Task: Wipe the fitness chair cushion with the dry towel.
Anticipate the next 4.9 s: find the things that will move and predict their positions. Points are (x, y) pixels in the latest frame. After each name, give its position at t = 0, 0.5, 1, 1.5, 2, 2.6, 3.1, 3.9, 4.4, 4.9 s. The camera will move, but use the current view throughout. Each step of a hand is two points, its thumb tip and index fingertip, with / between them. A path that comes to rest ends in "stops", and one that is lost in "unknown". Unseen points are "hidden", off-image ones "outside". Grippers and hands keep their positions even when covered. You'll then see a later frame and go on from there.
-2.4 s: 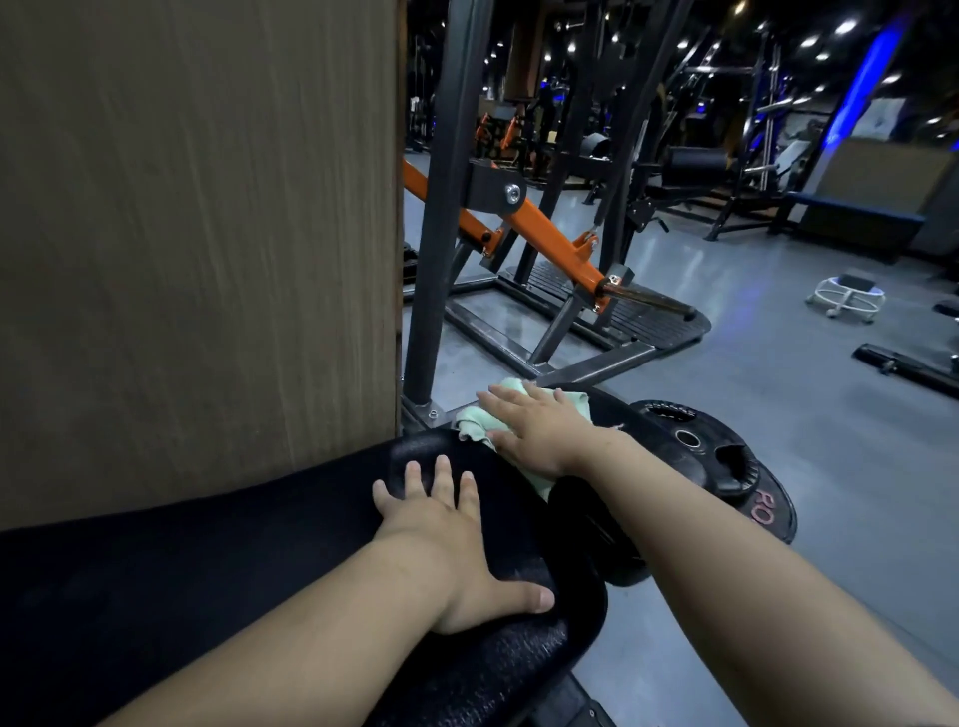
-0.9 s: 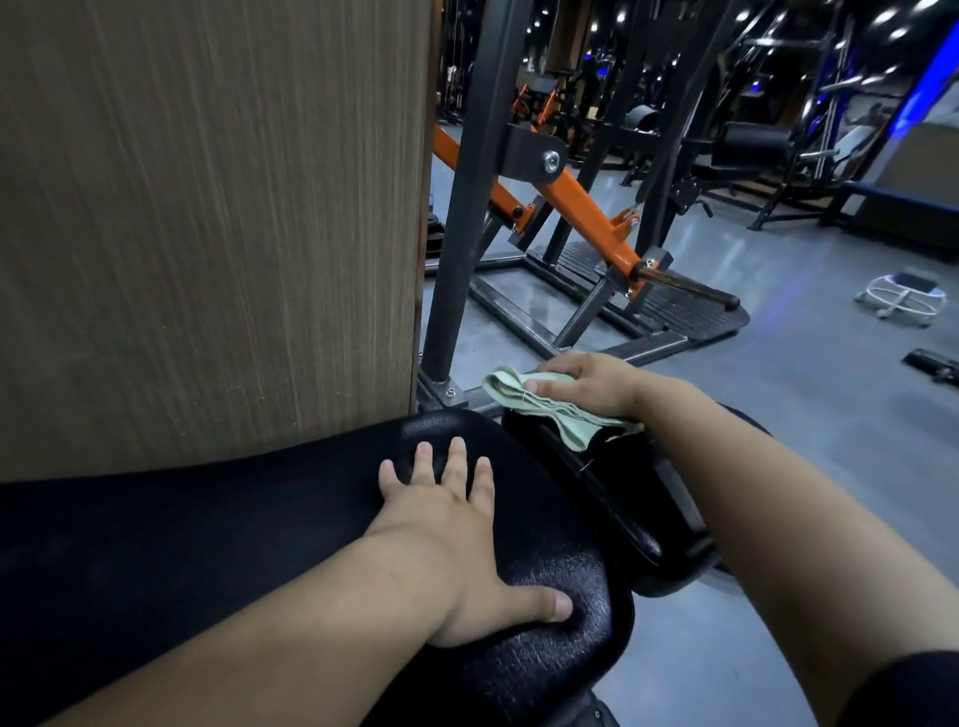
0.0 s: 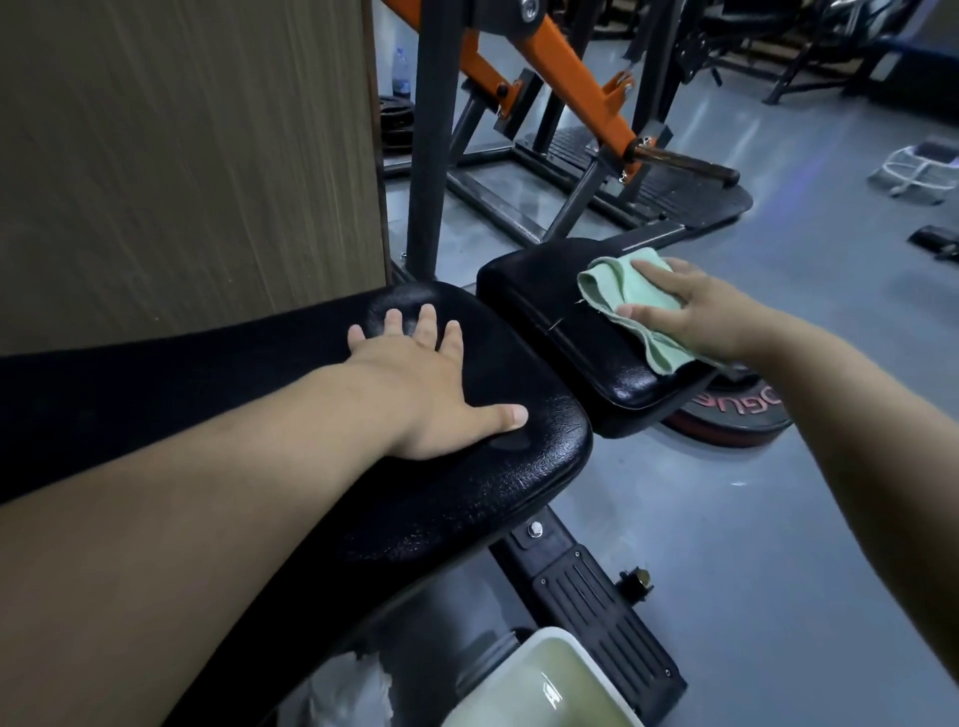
light green towel: (637, 304) (662, 354) (592, 332) (508, 262) (631, 316) (612, 359) (470, 371) (405, 493) (338, 310) (321, 466)
left hand: (523, 409)/(453, 317) (524, 412)/(454, 318) (524, 411)/(452, 316) (520, 409)/(449, 317) (519, 410)/(448, 316) (523, 409)/(449, 315) (386, 414)/(344, 310) (342, 479)/(314, 346) (265, 467)/(207, 324) (195, 553)/(162, 381)
right hand: (620, 306)/(630, 260) (648, 355)/(680, 312) (562, 360)/(584, 305) (482, 275)/(496, 237) (624, 322)/(628, 275) (605, 352)/(583, 312) (454, 413)/(434, 344) (398, 572)/(369, 468) (309, 333)/(313, 289) (281, 532)/(285, 428)

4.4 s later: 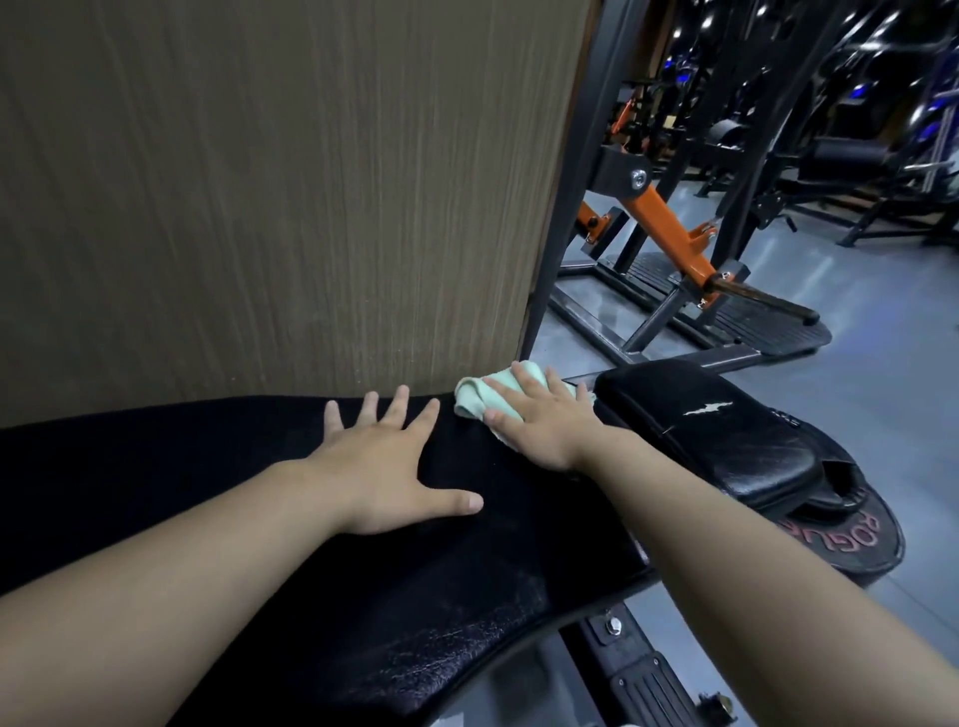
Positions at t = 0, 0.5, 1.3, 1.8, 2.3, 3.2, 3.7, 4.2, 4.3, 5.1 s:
light green towel: (506, 396) (524, 506) (445, 415) (431, 602) (372, 423) (284, 506) (242, 516) (129, 688) (157, 580) outside
left hand: (478, 501)/(432, 394) (439, 551)/(396, 429) (438, 549)/(397, 431) (369, 586)/(356, 435) (291, 598)/(279, 457) (191, 551)/(188, 452) (151, 582)/(155, 474) (9, 637)/(29, 573) outside/(35, 576) outside/(12, 556)
right hand: (488, 410)/(486, 377) (503, 546)/(494, 475) (426, 438)/(427, 397) (424, 639)/(398, 564) (355, 435)/(354, 398) (260, 533)/(254, 474) (220, 547)/(212, 486) outside/(82, 641) (135, 617)/(117, 546) outside

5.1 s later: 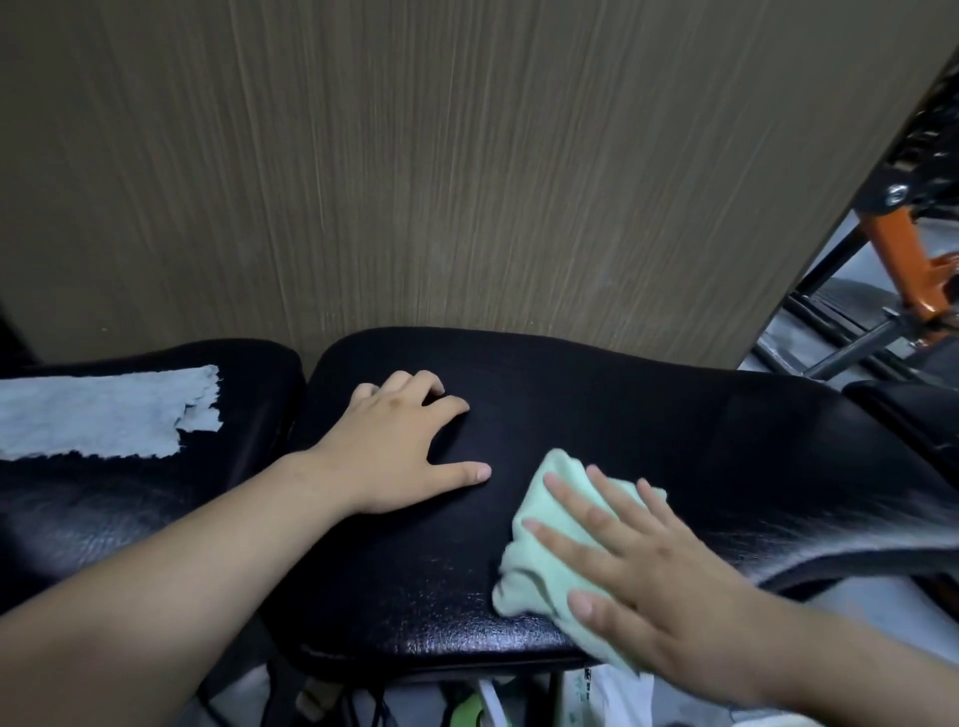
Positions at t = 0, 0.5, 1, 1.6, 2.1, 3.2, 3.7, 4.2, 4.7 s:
light green towel: (566, 547) (517, 382) (481, 470) (472, 386) (442, 450) (375, 465) (321, 491) (352, 372) (319, 435)
left hand: (490, 465)/(470, 405) (444, 449)/(428, 383) (403, 449)/(386, 389) (392, 444)/(376, 389) (367, 440)/(352, 388) (285, 429)/(279, 380) (276, 418)/(275, 381) (271, 423)/(271, 377) (278, 388)/(272, 388)
right hand: (571, 593)/(530, 520) (507, 392)/(491, 359) (482, 502)/(445, 450) (463, 398)/(445, 360) (442, 476)/(411, 427) (376, 495)/(344, 439) (316, 532)/(288, 451) (343, 394)/(331, 349) (319, 466)/(293, 401)

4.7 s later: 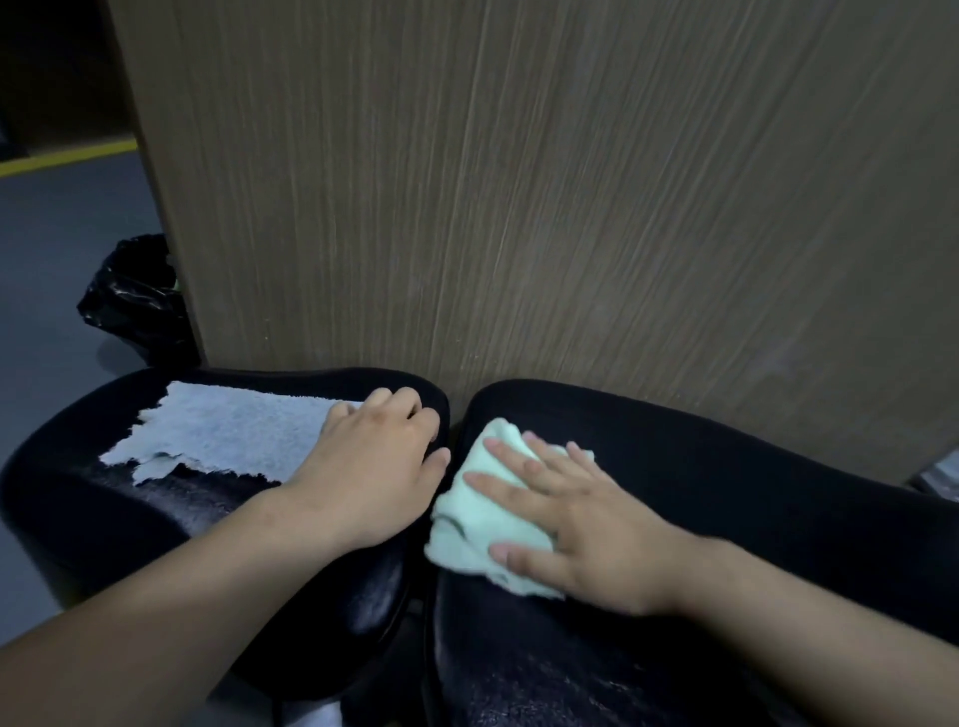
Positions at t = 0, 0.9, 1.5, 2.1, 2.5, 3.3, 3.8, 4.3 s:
light green towel: (498, 507) (609, 405) (808, 480) (944, 506) outside outside outside outside
left hand: (451, 441)/(435, 436) (701, 481)/(657, 435) (920, 558)/(827, 497) outside/(951, 562) outside/(951, 582) outside/(943, 583) outside/(937, 568) (926, 617)/(839, 535)
right hand: (498, 544)/(470, 462) (628, 406)/(628, 398) (853, 485)/(831, 465) outside outside outside outside outside

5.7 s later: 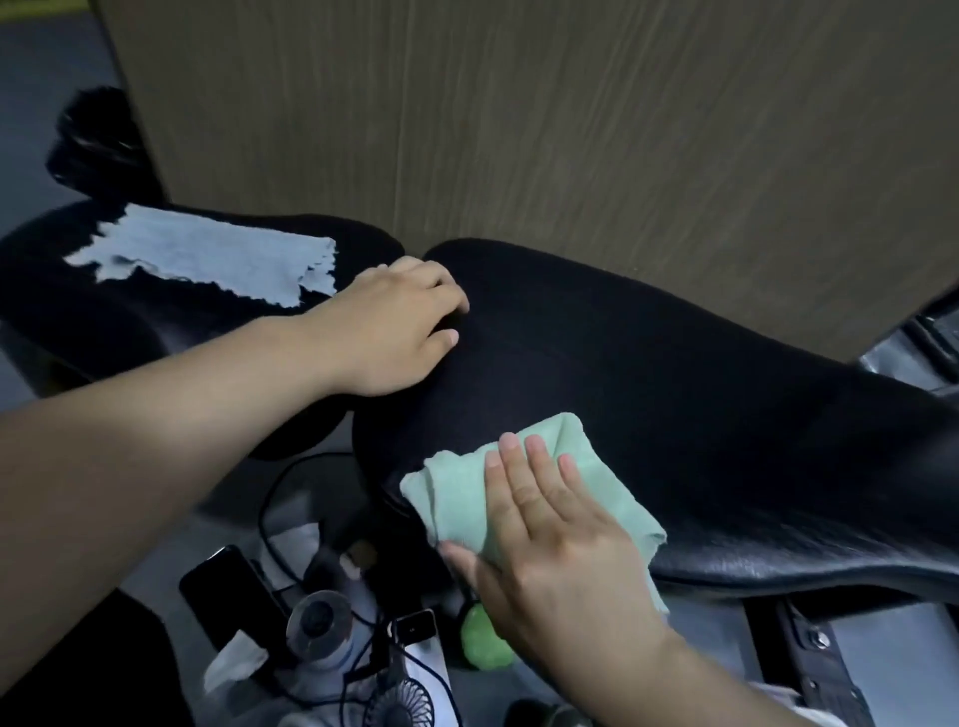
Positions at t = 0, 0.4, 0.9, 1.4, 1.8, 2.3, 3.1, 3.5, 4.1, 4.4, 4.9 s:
light green towel: (527, 498) (456, 463) (447, 343) (464, 386) (453, 423) (453, 423) (453, 423) (453, 423) (450, 410) (427, 398) (346, 360)
ragged pale gray cloth: (214, 255) (214, 255) (214, 255) (214, 255) (216, 241) (189, 226) (525, 289) (527, 297) (540, 299) stops
left hand: (457, 326)/(467, 300) (352, 272)/(363, 245) (279, 237)/(288, 212) (238, 226)/(241, 207) (154, 212)/(173, 200) (150, 207)/(132, 199) (454, 244)/(462, 243) (470, 255)/(460, 244) (445, 399)/(455, 339) (421, 439)/(422, 338) (301, 411)/(282, 341)
right hand: (459, 525)/(514, 458) (363, 473)/(422, 435) (378, 305)/(410, 264) (348, 343)/(443, 301) (308, 203)/(340, 239) (295, 218)/(306, 215) (599, 262)/(611, 245) (583, 283)/(618, 251) (477, 419)/(470, 343) (416, 424)/(423, 333) (300, 382)/(310, 294)

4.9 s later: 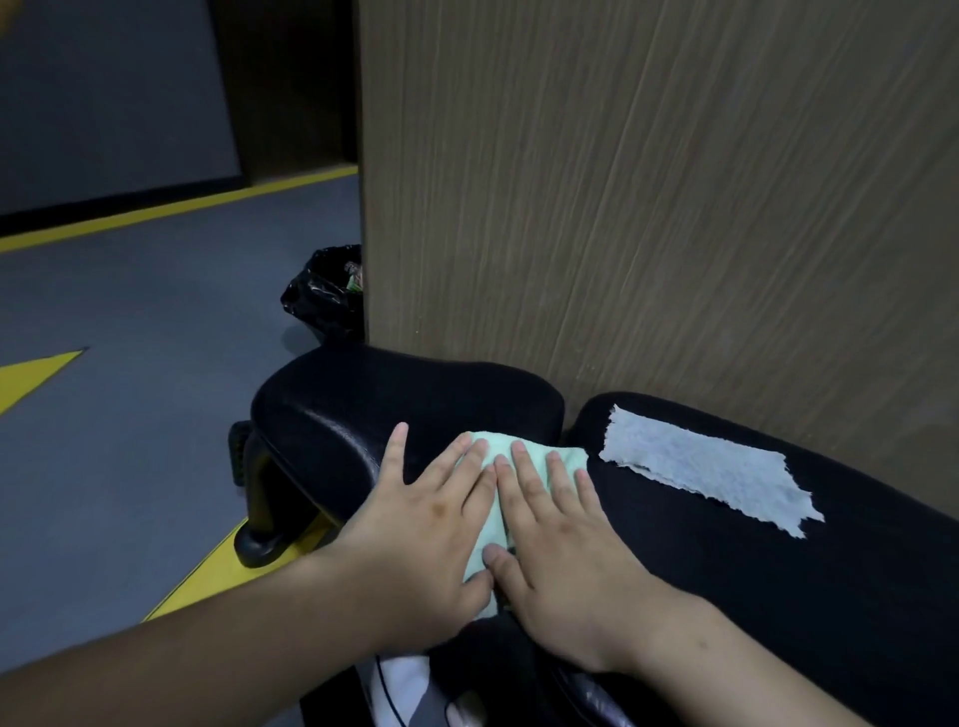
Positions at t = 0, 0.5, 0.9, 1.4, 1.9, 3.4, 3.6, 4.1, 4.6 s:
light green towel: (506, 507) (486, 435) (489, 396) (471, 486) (501, 381) (416, 482) (391, 458) (346, 391) (392, 436)
left hand: (484, 571)/(465, 489) (423, 461)/(411, 374) (396, 448)/(385, 375) (387, 447)/(383, 376) (378, 444)/(375, 375) (332, 445)/(321, 354) (310, 452)/(292, 347) (282, 438)/(292, 376) (305, 458)/(276, 347)
right hand: (492, 544)/(500, 453) (456, 446)/(477, 381) (460, 406)/(474, 355) (424, 494)/(438, 418) (455, 386)/(480, 346) (343, 529)/(351, 441) (315, 470)/(326, 388) (272, 409)/(293, 343) (316, 452)/(325, 375)

